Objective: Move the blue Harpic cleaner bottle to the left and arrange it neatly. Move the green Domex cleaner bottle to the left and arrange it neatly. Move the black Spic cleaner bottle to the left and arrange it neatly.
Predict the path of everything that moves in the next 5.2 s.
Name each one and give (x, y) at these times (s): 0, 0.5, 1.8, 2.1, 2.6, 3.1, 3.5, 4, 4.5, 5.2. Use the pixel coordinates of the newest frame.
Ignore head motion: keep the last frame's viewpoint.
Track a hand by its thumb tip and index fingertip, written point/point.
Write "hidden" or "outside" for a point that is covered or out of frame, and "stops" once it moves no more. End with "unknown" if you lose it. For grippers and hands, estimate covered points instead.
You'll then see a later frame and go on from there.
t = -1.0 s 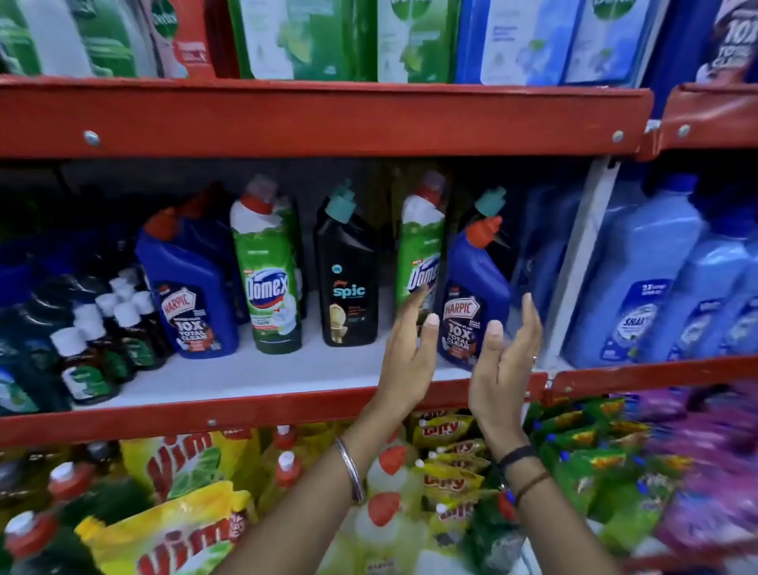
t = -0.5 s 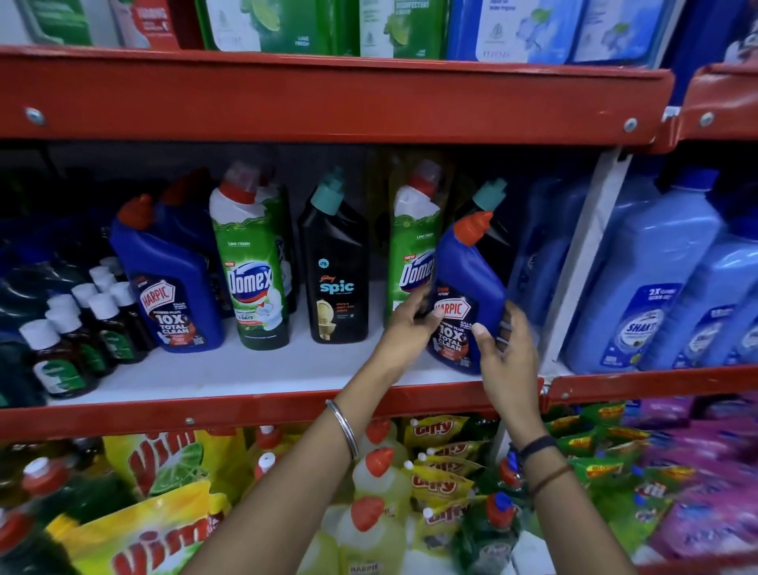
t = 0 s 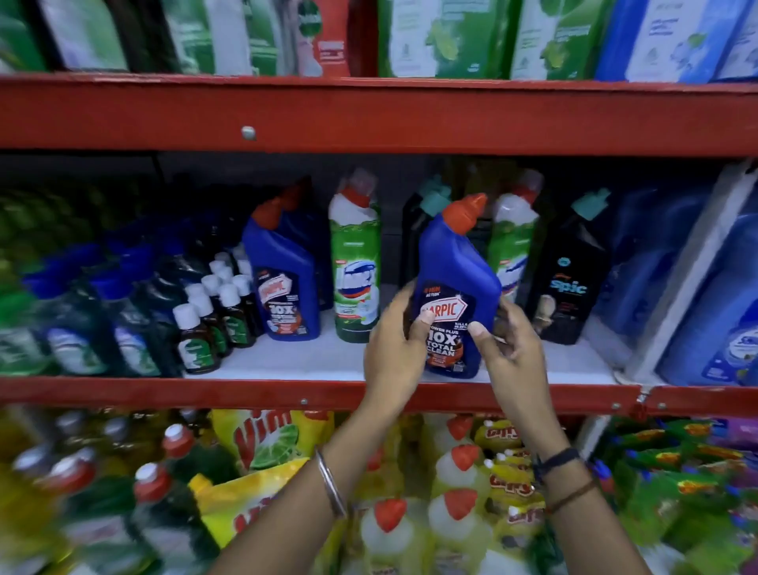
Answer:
blue Harpic cleaner bottle: (452, 294) (283, 297) (267, 300) stops
green Domex cleaner bottle: (510, 251) (510, 251) (510, 251) (510, 251) (510, 258) (491, 269) (398, 280) (352, 280) stops
left hand: (428, 312)/(418, 278) (261, 315)/(253, 286) (403, 305)/(410, 285) (493, 279)/(488, 266) (495, 271)/(493, 252) (458, 309)/(458, 257) (363, 333)/(363, 275) (331, 337)/(320, 277) (395, 318)/(384, 276) (521, 283)/(516, 274)
right hand: (470, 322)/(482, 289) (306, 323)/(317, 291) (475, 314)/(476, 300) (504, 310)/(504, 283) (508, 297)/(520, 267) (485, 310)/(502, 286) (398, 318)/(416, 293) (359, 317)/(375, 292) (437, 304)/(430, 288) (573, 294)/(595, 281)

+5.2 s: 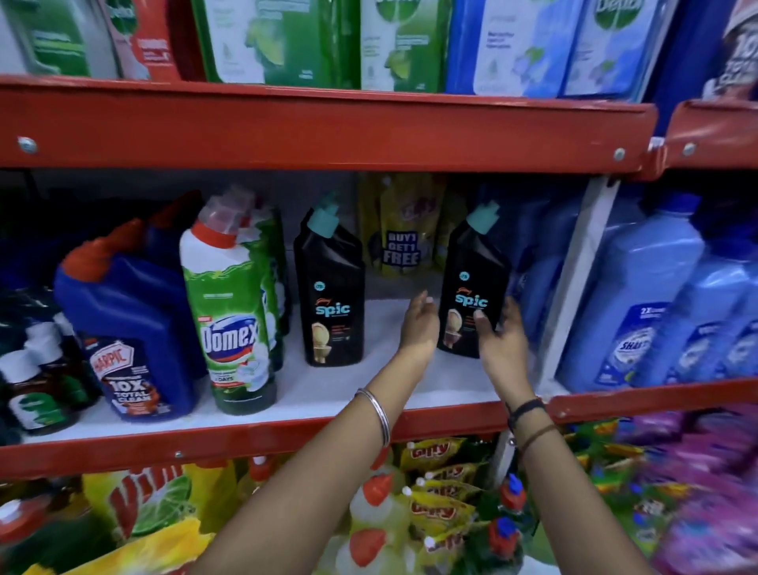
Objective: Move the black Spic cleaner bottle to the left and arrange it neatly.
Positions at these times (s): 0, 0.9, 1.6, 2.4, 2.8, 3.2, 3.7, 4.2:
black Spic cleaner bottle: (474, 287) (395, 298) (332, 315) stops
left hand: (429, 299)/(427, 288) (368, 329)/(361, 305) (310, 350)/(304, 323) (286, 383)/(285, 318) (237, 374)/(240, 338) (169, 362)/(185, 325) (132, 371)/(177, 322) outside/(26, 321)
right hand: (477, 308)/(501, 292) (408, 333)/(421, 303) (350, 349)/(361, 317) (381, 342)/(362, 333) (343, 368)/(332, 346) (249, 370)/(267, 333) (246, 364)/(258, 326) (127, 385)/(179, 337)

